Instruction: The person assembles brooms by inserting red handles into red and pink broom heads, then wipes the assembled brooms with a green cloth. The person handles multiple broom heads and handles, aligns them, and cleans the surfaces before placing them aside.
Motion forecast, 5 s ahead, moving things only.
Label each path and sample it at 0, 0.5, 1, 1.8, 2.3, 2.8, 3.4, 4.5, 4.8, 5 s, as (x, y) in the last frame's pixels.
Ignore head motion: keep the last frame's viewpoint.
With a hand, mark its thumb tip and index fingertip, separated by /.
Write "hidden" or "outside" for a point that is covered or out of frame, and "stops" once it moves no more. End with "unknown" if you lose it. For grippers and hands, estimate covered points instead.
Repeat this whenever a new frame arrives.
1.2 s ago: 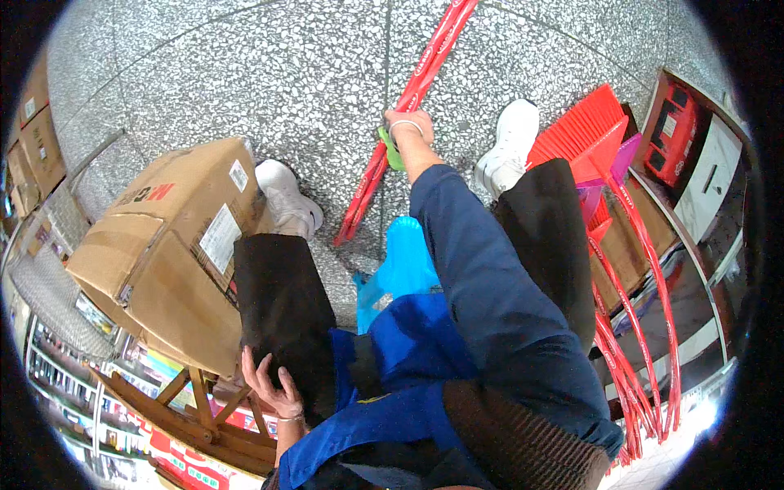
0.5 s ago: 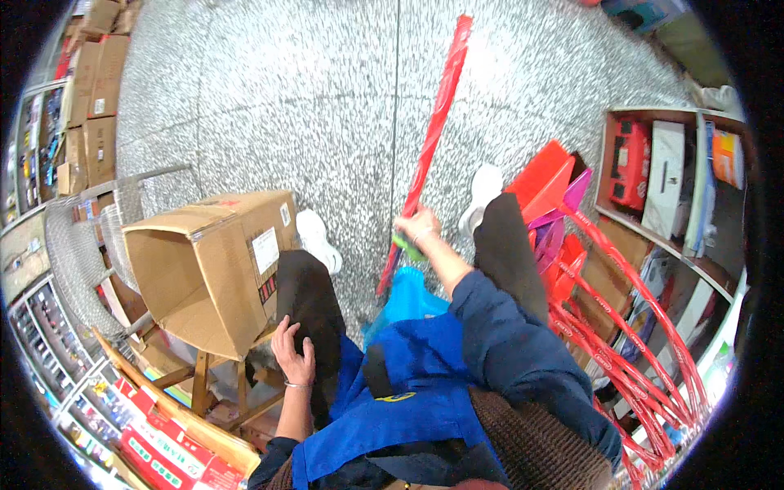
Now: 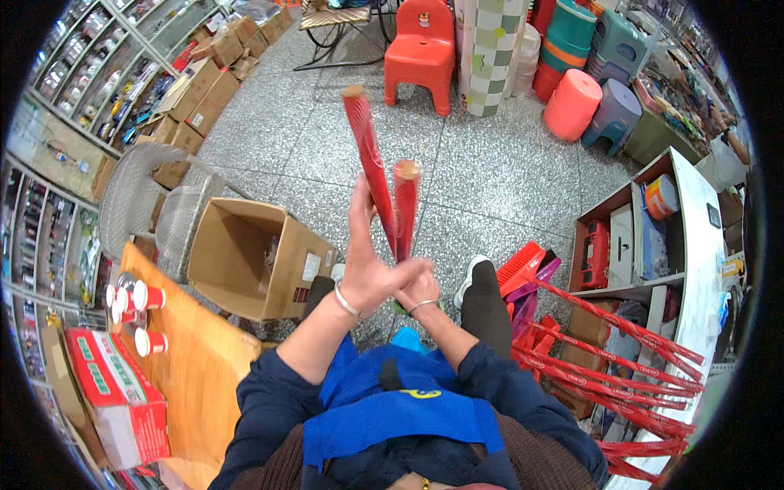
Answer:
pair of red broom handles: (394, 220) (392, 266) (402, 298) (402, 339) (413, 335) (393, 335) (382, 374) (411, 341) (411, 325) (414, 308)
green and gray cloth: (402, 304) (414, 328) (421, 344) (409, 357) (445, 344) (405, 349) (411, 383) (430, 357) (449, 311) (413, 334)
left hand: (426, 260)/(360, 181) (417, 284)/(409, 256) (422, 318)/(421, 303) (424, 361)/(418, 341) (421, 330)/(417, 313) (403, 335)/(395, 321) (412, 391)/(406, 380) (389, 368)/(405, 368) (399, 369)/(408, 354) (405, 368)/(408, 345)
right hand: (393, 285)/(402, 276) (382, 314)/(396, 288) (397, 325)/(405, 303) (399, 343)/(409, 323) (460, 319)/(451, 298) (390, 347)/(399, 317) (385, 360)/(390, 346) (419, 333)/(435, 312) (472, 300)/(458, 287) (419, 331)/(410, 306)

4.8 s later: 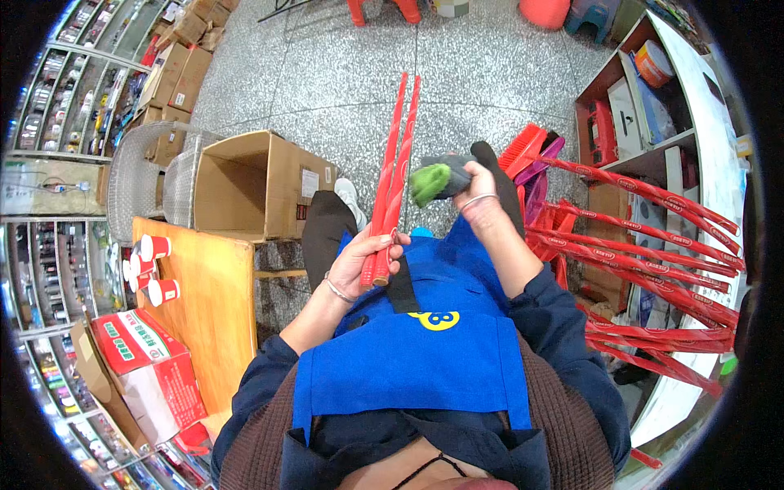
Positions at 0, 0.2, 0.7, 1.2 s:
pair of red broom handles: (392, 184) (388, 162) (400, 149) (417, 141)
green and gray cloth: (441, 179) (398, 196) (431, 128) (564, 41)
left hand: (388, 235)/(398, 221) (392, 230)/(394, 208) (347, 309)/(354, 243) (298, 325)/(295, 279)
right hand: (461, 161)/(446, 153) (401, 189)/(391, 169) (427, 112)/(459, 86) (574, 16)/(565, 15)

